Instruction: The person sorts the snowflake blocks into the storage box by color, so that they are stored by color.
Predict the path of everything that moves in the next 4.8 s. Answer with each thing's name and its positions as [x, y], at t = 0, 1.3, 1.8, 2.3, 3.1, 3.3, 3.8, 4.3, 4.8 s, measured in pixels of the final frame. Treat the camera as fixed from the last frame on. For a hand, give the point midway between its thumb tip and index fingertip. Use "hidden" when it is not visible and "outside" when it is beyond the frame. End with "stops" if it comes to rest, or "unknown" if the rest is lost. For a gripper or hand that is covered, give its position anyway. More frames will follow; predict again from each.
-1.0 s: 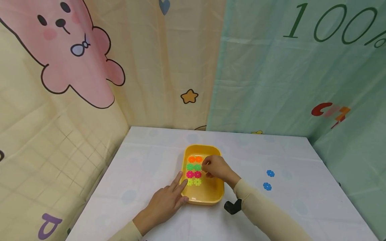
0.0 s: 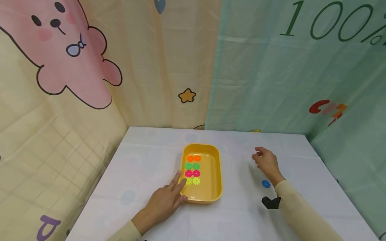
blue snowflake block: hidden [267, 170] [267, 170] [259, 167] [244, 153] [239, 151] [227, 149] [213, 153] [199, 164]
right hand: [253, 152] [270, 171] [269, 172] [261, 165] [246, 150] [241, 148] [228, 146] [213, 151] [199, 163]

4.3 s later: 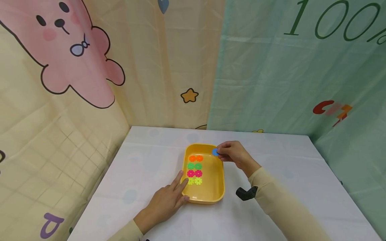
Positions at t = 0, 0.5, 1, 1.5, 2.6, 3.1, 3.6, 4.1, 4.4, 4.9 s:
blue snowflake block: [215, 153] [201, 164] [194, 176] [190, 185] [190, 190] stops
right hand: [216, 151] [201, 162] [194, 174] [191, 184] [195, 181] [222, 164] [251, 165] [264, 173] [264, 178] [265, 182]

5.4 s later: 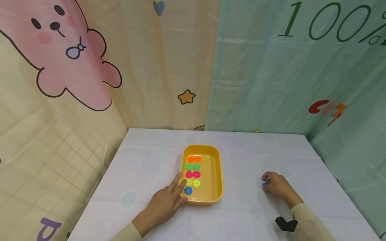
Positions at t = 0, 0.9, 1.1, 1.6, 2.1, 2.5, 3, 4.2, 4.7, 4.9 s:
blue snowflake block: [265, 184] [256, 184] [253, 181] [242, 172] [229, 166] [216, 168] [207, 169] [197, 193] stops
right hand: [263, 186] [254, 180] [250, 177] [240, 168] [226, 162] [214, 164] [205, 166] [194, 190] stops

